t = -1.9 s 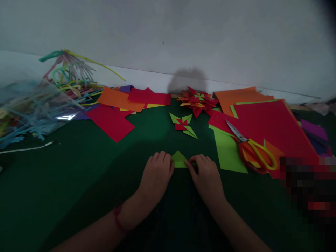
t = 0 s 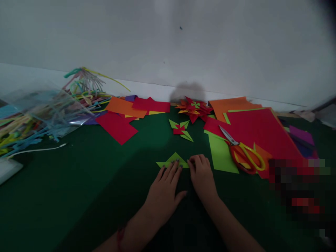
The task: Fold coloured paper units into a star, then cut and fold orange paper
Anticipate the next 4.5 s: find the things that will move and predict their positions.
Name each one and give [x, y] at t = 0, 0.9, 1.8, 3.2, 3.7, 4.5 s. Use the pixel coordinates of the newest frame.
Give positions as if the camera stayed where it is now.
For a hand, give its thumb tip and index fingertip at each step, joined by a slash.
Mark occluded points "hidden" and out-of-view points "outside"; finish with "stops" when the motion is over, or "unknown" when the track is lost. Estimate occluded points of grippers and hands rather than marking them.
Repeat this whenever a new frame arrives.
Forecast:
lime green folded paper unit: [176, 160] [176, 161] [172, 163] [180, 169] [174, 166] [174, 167]
left hand: [186, 190]/[183, 168] [181, 187]/[178, 168] [169, 183]/[170, 168] [182, 176]/[180, 174] [179, 171]/[178, 164] [179, 171]/[178, 167]
right hand: [190, 161]/[189, 162] [186, 166]/[187, 159] [190, 165]/[188, 158] [185, 170]/[182, 169] [185, 180]/[178, 175] [183, 176]/[183, 175]

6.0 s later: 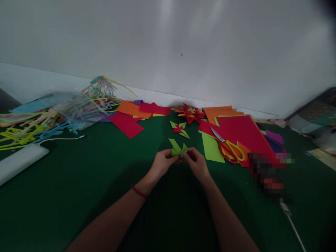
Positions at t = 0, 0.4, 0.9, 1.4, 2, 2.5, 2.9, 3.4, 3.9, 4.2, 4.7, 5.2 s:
left hand: [182, 157]/[181, 154] [183, 156]/[180, 153] [180, 154]/[178, 151] [181, 154]/[178, 152] [174, 147]/[178, 151] [174, 147]/[178, 151] [181, 155]/[179, 153] [183, 157]/[180, 153] [183, 160]/[184, 158] [184, 160]/[185, 163] [185, 160]/[190, 171] [185, 159]/[186, 167]

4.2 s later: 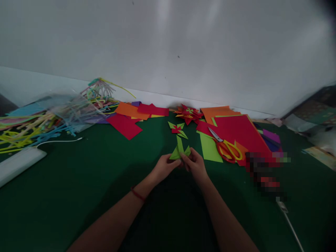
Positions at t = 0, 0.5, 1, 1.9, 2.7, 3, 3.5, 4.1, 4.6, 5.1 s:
lime green folded paper unit: [180, 151] [180, 152] [180, 151] [180, 150] [180, 156] [180, 159] [178, 156] [177, 153] stops
left hand: [182, 161]/[183, 163] [183, 160]/[189, 171] [183, 159]/[184, 167] [182, 156]/[182, 162] [176, 157]/[180, 147] [173, 148]/[179, 148] [177, 154]/[176, 154] [178, 154]/[175, 155] [180, 155]/[178, 156] [177, 152]/[179, 157]
right hand: [182, 155]/[184, 157] [183, 156]/[187, 157] [184, 153]/[185, 157] [183, 154]/[184, 158] [184, 158]/[183, 154] [184, 160]/[182, 157] [184, 163]/[179, 162] [179, 158]/[180, 158] [181, 154]/[184, 154] [182, 153]/[186, 155]

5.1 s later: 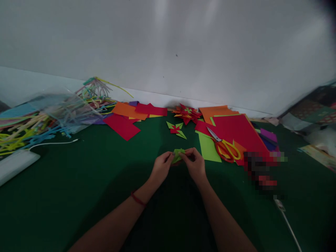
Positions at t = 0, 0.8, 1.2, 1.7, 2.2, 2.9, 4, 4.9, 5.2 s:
right hand: [181, 154]/[185, 156] [181, 154]/[181, 158] [179, 157]/[180, 157] [182, 155]/[183, 157] [181, 156]/[182, 159] [180, 156]/[181, 159] [188, 152]/[184, 150] [183, 159]/[184, 160] [181, 155]/[182, 156]

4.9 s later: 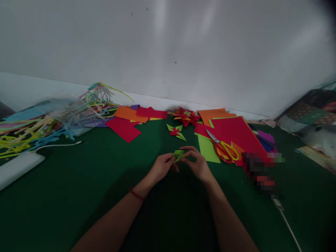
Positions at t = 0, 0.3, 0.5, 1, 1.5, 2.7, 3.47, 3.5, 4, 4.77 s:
left hand: [178, 156]/[179, 163] [178, 155]/[181, 159] [177, 154]/[180, 156] [180, 158]/[180, 157] [180, 158]/[181, 161] [177, 157]/[178, 160] [177, 156]/[178, 162] [177, 155]/[179, 162] [179, 156]/[180, 163] [181, 164]/[183, 170]
right hand: [182, 159]/[183, 160] [181, 156]/[181, 156] [181, 155]/[180, 154] [181, 154]/[181, 154] [181, 154]/[181, 154] [180, 154]/[182, 155] [181, 154]/[181, 161] [182, 154]/[182, 160] [184, 152]/[184, 160] [187, 152]/[189, 161]

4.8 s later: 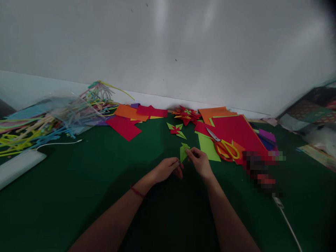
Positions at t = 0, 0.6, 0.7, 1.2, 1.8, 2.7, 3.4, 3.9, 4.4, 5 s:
left hand: [181, 162]/[183, 168] [184, 159]/[182, 162] [184, 159]/[181, 163] [182, 156]/[185, 166] [179, 154]/[180, 159] [184, 158]/[182, 162] [183, 158]/[182, 160] [182, 157]/[184, 162] [181, 160]/[179, 155] [180, 159]/[178, 157]

